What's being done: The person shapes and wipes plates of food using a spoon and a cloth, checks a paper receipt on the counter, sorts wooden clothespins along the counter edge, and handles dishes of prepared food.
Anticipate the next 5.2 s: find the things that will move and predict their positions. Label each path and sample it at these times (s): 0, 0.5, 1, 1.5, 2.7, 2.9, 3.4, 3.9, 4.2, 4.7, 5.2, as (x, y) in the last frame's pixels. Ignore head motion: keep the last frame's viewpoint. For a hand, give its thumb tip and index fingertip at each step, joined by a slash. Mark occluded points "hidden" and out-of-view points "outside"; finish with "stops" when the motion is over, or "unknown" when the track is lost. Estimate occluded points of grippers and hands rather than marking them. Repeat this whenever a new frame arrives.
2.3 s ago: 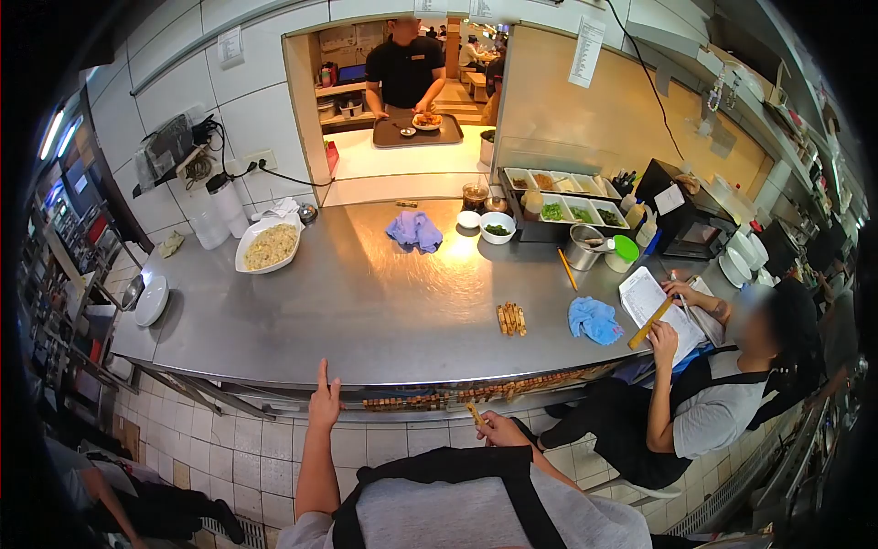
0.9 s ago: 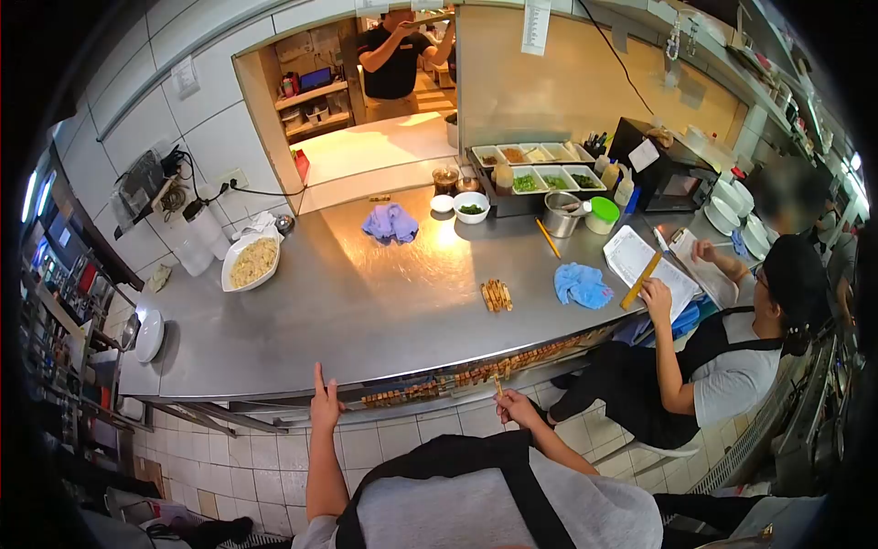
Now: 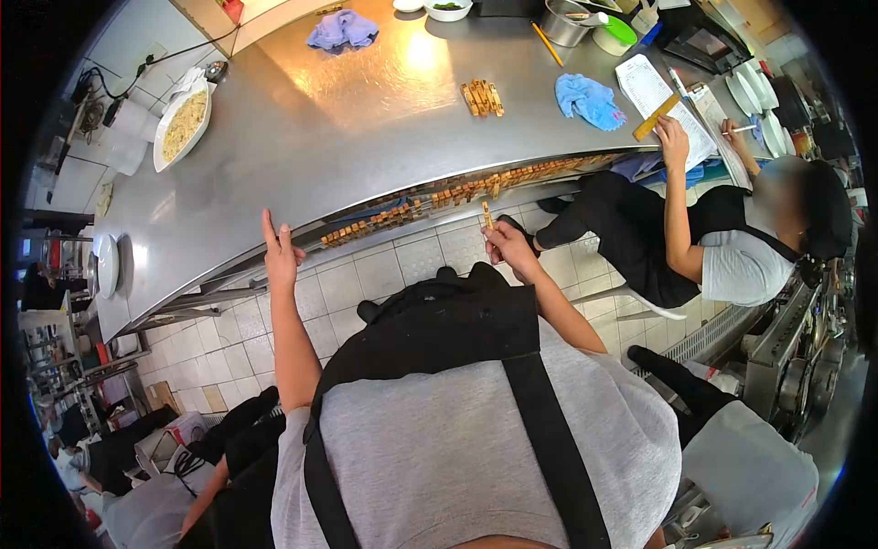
wooden clothespin: (487, 217) (497, 199) (503, 192) (509, 184) (514, 184) (465, 219) (440, 218) (452, 200) hidden hidden hidden
wooden clothespin: (495, 97) (495, 97) (495, 97) (495, 97) (495, 97) (495, 97) (495, 97) (495, 97) (495, 97) (498, 101) (423, 222)
right hand: (484, 229)/(485, 237) (492, 216)/(490, 222) (497, 202)/(497, 211) (507, 193)/(499, 195) (521, 199)/(524, 197) (470, 233)/(472, 233) (445, 231)/(446, 231) (453, 215)/(454, 219) (489, 152)/(491, 153) (512, 109)/(518, 108) (439, 227)/(436, 219)

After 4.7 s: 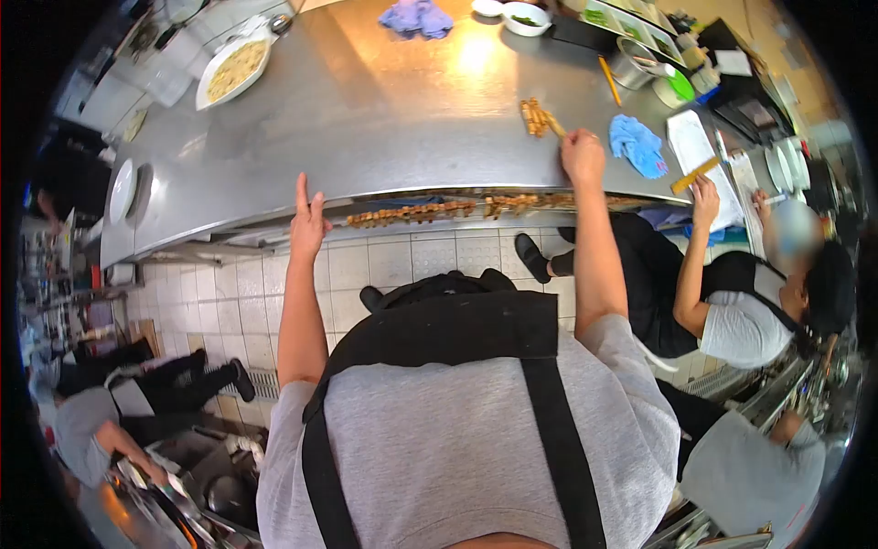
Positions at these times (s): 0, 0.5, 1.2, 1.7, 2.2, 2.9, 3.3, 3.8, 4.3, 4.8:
wooden clothespin: (554, 125) (461, 224) (351, 229) (350, 224) hidden hidden hidden hidden hidden hidden
wooden clothespin: (525, 118) (525, 118) (525, 118) (525, 118) (516, 132) (462, 224) (469, 217) (440, 231) (436, 213) (454, 209)
right hand: (567, 136)/(572, 136) (474, 232)/(472, 224) (355, 247)/(359, 249) (544, 146)/(538, 127) (527, 146)/(532, 140) (470, 239)/(471, 235) (471, 234)/(475, 232) (442, 242)/(447, 247) (437, 226)/(441, 236) (546, 133)/(553, 137)

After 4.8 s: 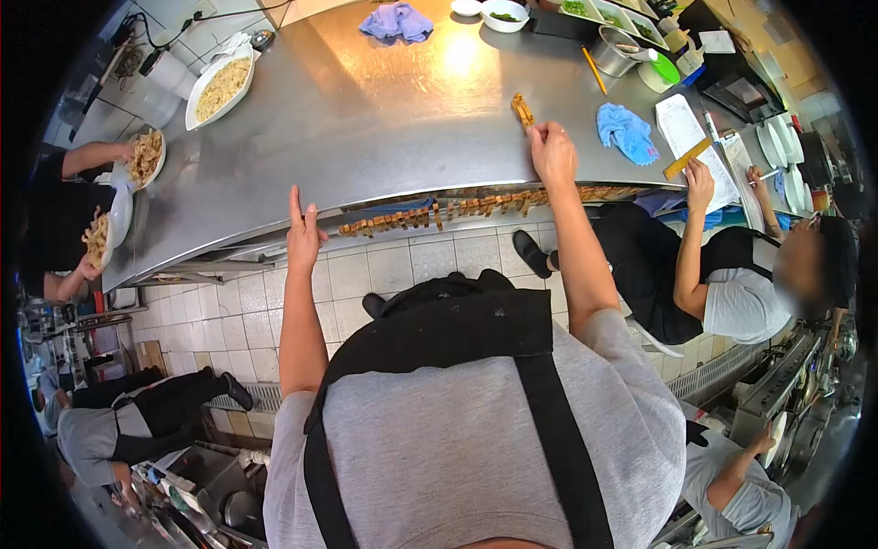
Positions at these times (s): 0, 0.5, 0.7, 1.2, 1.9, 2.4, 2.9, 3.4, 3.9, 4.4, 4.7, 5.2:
wooden clothespin: (520, 113) (509, 126) (492, 142) (487, 163) (511, 213) (509, 204) (511, 204) (511, 204) (511, 204) (511, 204) (511, 204) hidden
wooden clothespin: (525, 108) (525, 108) (525, 108) (525, 108) (525, 108) (525, 108) (525, 108) (546, 109) (512, 229) (514, 224) (516, 222) (606, 209)
right hand: (533, 128)/(540, 131) (519, 123)/(518, 117) (507, 138)/(502, 134) (500, 165)/(508, 162) (507, 219)/(506, 222) (506, 211)/(503, 214) (541, 125)/(546, 126) (558, 114)/(563, 112) (521, 241)/(519, 234) (515, 236)/(513, 235) (517, 233)/(516, 232) (602, 212)/(599, 213)

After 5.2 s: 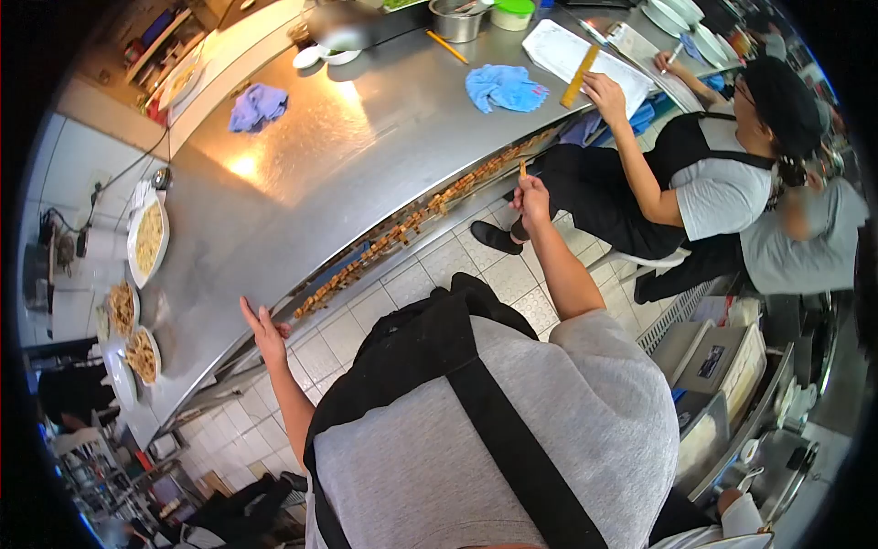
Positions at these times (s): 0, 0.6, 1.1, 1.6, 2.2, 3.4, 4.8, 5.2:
purple cloth: (257, 107) (257, 107) (257, 107) (257, 107) (257, 107) (257, 107) (459, 79) (485, 62)
white dish of fried strips: (141, 355) (141, 355) (141, 355) (141, 355) (141, 355) (141, 355) (350, 116) (381, 80)
left hand: (260, 307)/(241, 299) (260, 307)/(241, 299) (260, 307)/(241, 299) (260, 307)/(241, 300) (261, 308)/(242, 299) (164, 365)/(168, 367) (321, 148)/(326, 134) (321, 101)/(331, 103)
right hand: (520, 175)/(519, 177) (527, 165)/(524, 168) (524, 160)/(520, 164) (528, 162)/(525, 164) (523, 158)/(520, 159) (280, 105)/(283, 73) (461, 59)/(458, 37) (411, 53)/(409, 41)

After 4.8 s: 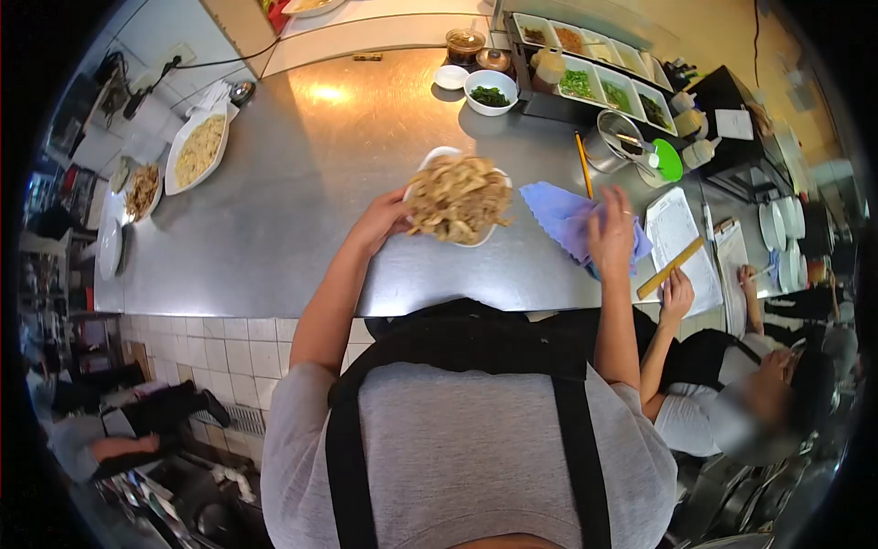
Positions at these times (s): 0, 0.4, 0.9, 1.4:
purple cloth: (576, 224) (609, 225) stops
white dish of fried strips: (458, 198) (510, 179) (515, 175) (512, 171)
left hand: (413, 210)/(425, 192) (441, 159)/(448, 156) (464, 151)/(459, 140) (500, 196)/(469, 147)
right hand: (592, 212)/(605, 187) (555, 174)/(560, 152) (543, 207)/(565, 158) (514, 214)/(553, 161)

